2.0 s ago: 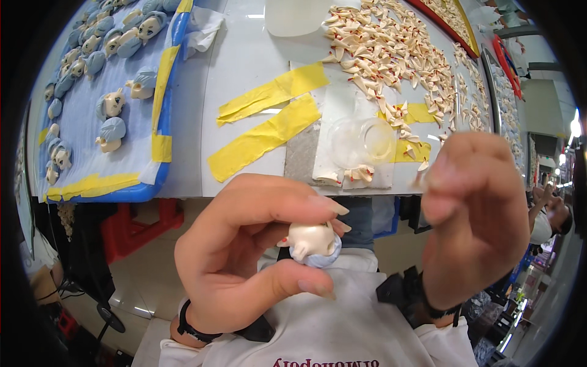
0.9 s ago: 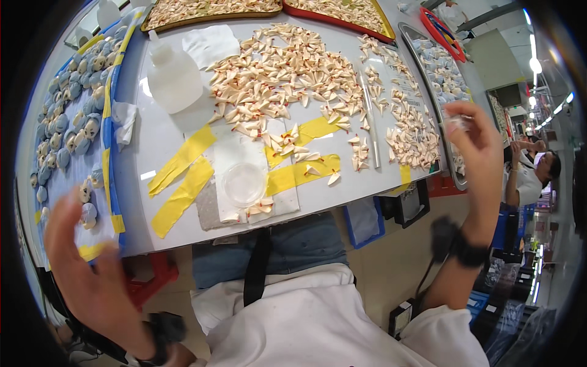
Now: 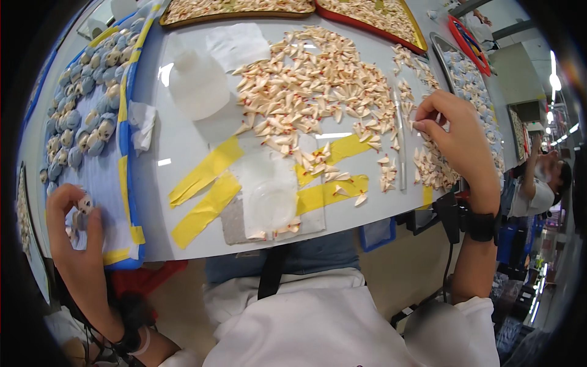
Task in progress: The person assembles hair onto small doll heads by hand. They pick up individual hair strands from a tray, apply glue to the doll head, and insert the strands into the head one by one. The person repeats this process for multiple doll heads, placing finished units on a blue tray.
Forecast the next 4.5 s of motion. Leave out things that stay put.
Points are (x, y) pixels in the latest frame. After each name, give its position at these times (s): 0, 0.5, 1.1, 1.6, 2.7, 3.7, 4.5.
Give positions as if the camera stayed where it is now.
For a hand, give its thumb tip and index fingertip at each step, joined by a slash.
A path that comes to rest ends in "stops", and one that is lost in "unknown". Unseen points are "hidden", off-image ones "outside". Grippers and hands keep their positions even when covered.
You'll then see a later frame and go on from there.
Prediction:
blue-haired doll head: (84, 206) (156, 295) (209, 299) (213, 296) (235, 301) (207, 291) (223, 290)
small cream piece with red tip: (414, 124) (432, 163) (316, 182) (275, 210) (257, 302) (221, 295) (218, 293)
small cream piece with red tip: hidden hidden hidden hidden hidden (378, 191) (329, 180)
left hand: (84, 217)/(75, 195) (171, 336)/(142, 284) (237, 321)/(218, 283) (250, 327)/(224, 280) (271, 315)/(224, 277) (250, 308)/(202, 274) (260, 323)/(227, 273)
right hand: (428, 124)/(425, 116) (444, 164)/(441, 147) (332, 180)/(334, 164) (286, 204)/(290, 192) (284, 268)/(284, 269) (385, 184)/(394, 167) (338, 189)/(343, 173)

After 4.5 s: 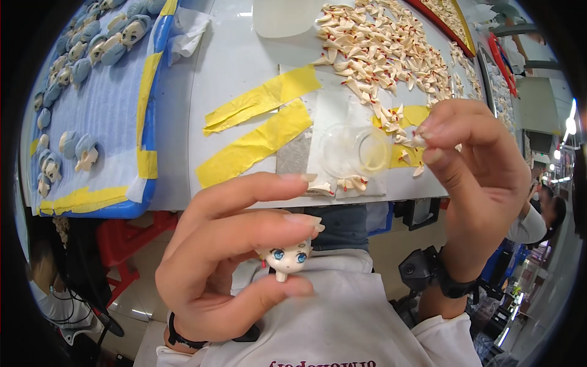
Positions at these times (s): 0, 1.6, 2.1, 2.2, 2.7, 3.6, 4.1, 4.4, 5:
blue-haired doll head: (286, 255) (400, 253) (512, 163) hidden hidden hidden hidden hidden hidden
blue-haired doll head: hidden hidden hidden hidden (93, 125) (220, 252) (243, 281) (262, 276) (277, 274)
left hand: (319, 303)/(281, 231) (339, 276)/(356, 264) (64, 158)/(62, 129) (56, 177)/(53, 146) (88, 139)/(90, 115) (249, 278)/(219, 231) (277, 299)/(253, 258) (293, 307)/(269, 260) (298, 325)/(279, 239)
right hand: (424, 150)/(438, 134) (408, 268)/(426, 188) (511, 166)/(514, 152) (505, 148)/(508, 132) (476, 119)/(477, 114) (490, 110)/(488, 100) (476, 97)/(478, 92) (506, 126)/(506, 121) (474, 196)/(483, 179)

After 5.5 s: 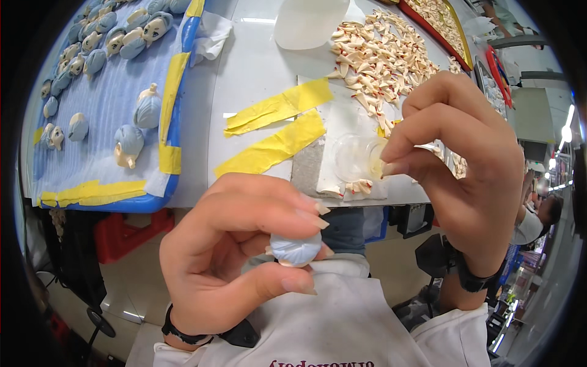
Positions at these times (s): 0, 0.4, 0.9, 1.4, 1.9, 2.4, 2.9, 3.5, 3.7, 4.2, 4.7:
blue-haired doll head: (295, 246) (326, 249) (364, 284) (251, 219) (283, 236) (296, 254) (295, 251) (332, 268) (346, 277) (347, 274) (512, 166)
small cream piece with red tip: (380, 167) (399, 263) (380, 283) (267, 235) (300, 253) (311, 261) hidden hidden hidden hidden hidden
small cream piece with red tip: hidden hidden hidden hidden hidden (467, 156) (402, 151) (401, 261) (364, 280) (372, 278) hidden
left hand: (328, 300)/(291, 212) (347, 311)/(319, 221) (378, 295)/(364, 251) (308, 275)/(223, 169) (329, 310)/(268, 200) (324, 282)/(303, 201) (316, 292)/(307, 275) (370, 319)/(323, 223) (374, 332)/(324, 236) (364, 311)/(333, 251) (139, 182)/(116, 126)
right hand: (388, 157)/(400, 144) (406, 236)/(430, 238) (376, 258)/(404, 276) (436, 102)/(433, 91) (438, 104)/(438, 95) (479, 153)/(479, 133) (417, 161)/(430, 152) (405, 253)/(434, 248) (378, 269)/(402, 274) (371, 301)/(411, 249) (505, 168)/(508, 152)

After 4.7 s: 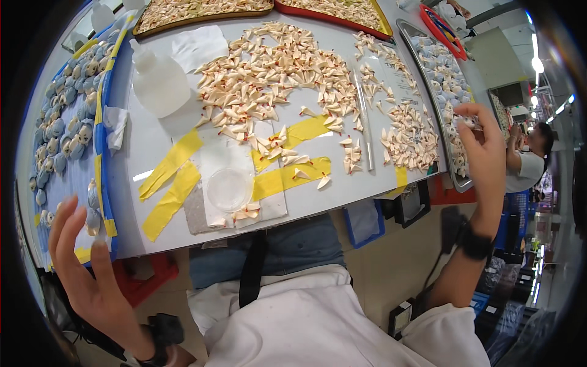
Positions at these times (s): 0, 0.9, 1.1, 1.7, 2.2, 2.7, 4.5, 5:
blue-haired doll head: (93, 221) (79, 209) (83, 245) (170, 281) (181, 290) (209, 286) (210, 275) (245, 304)
small cream piece with red tip: hidden hidden hidden hidden hidden (467, 163) (250, 308) (248, 314)
left hand: (97, 242)/(79, 213) (72, 218)/(68, 196) (71, 263)/(71, 241) (185, 323)/(164, 260) (186, 323)/(167, 256) (220, 315)/(207, 265) (224, 314)/(198, 253) (254, 315)/(222, 282)
right hand: (463, 129)/(460, 110) (407, 120)/(405, 113) (406, 120)/(402, 111) (395, 108)/(396, 102) (459, 128)/(459, 114) (482, 169)/(479, 160) (247, 321)/(273, 288) (243, 307)/(259, 302)

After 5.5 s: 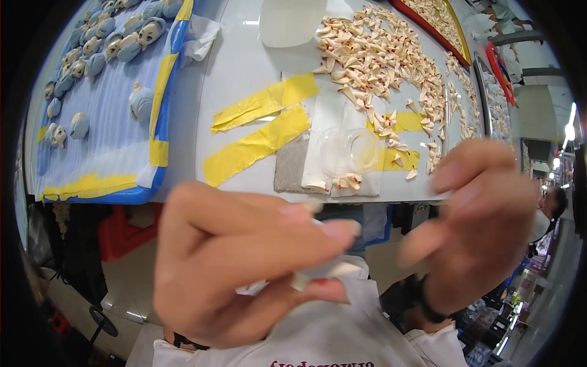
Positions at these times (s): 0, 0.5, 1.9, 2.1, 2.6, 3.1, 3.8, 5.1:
blue-haired doll head: (319, 266) (296, 234) (294, 229) (317, 251) (282, 253) (326, 295) (371, 260) hidden
small cream piece with red tip: (341, 271) (312, 246) hidden (304, 249) (254, 256) hidden hidden hidden
small cream piece with red tip: hidden (415, 116) (385, 152) (383, 162) (409, 202) (351, 293) hidden hidden
left hand: (345, 294)/(314, 222) (320, 285)/(287, 206) (309, 283)/(299, 260) (314, 288)/(320, 244) (309, 309)/(271, 214) (342, 346)/(304, 261) (367, 285)/(375, 270) (94, 127)/(97, 96)
right hand: (408, 225)/(442, 211) (427, 112)/(428, 100) (397, 163)/(410, 152) (401, 163)/(408, 157) (406, 222)/(428, 204) (333, 292)/(378, 298) (349, 308)/(375, 221) (477, 140)/(478, 134)

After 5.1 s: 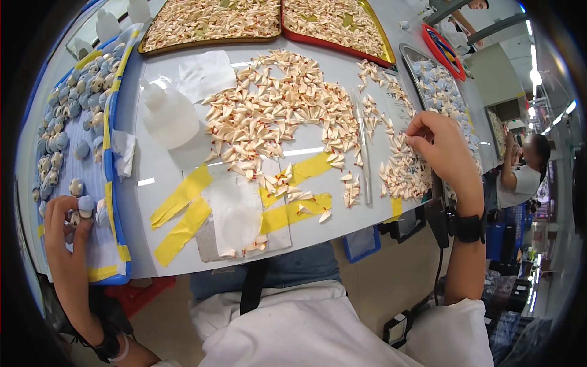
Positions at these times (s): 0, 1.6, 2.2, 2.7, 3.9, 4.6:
blue-haired doll head: (84, 206) (208, 295) (228, 309) (249, 306) (221, 296) (224, 310)
small cream piece with red tip: hidden (250, 224) (262, 310) (253, 317) (231, 303) (227, 317)
small cream piece with red tip: hidden hidden hidden hidden (356, 129) (320, 209)
left hand: (78, 226)/(73, 203) (224, 323)/(210, 275) (254, 348)/(226, 291) (264, 320)/(233, 292) (236, 312)/(209, 285) (253, 328)/(214, 301)
right hand: (415, 141)/(416, 133) (272, 213)/(262, 204) (263, 307)/(269, 297) (253, 308)/(247, 312) (367, 127)/(364, 120) (325, 219)/(344, 203)

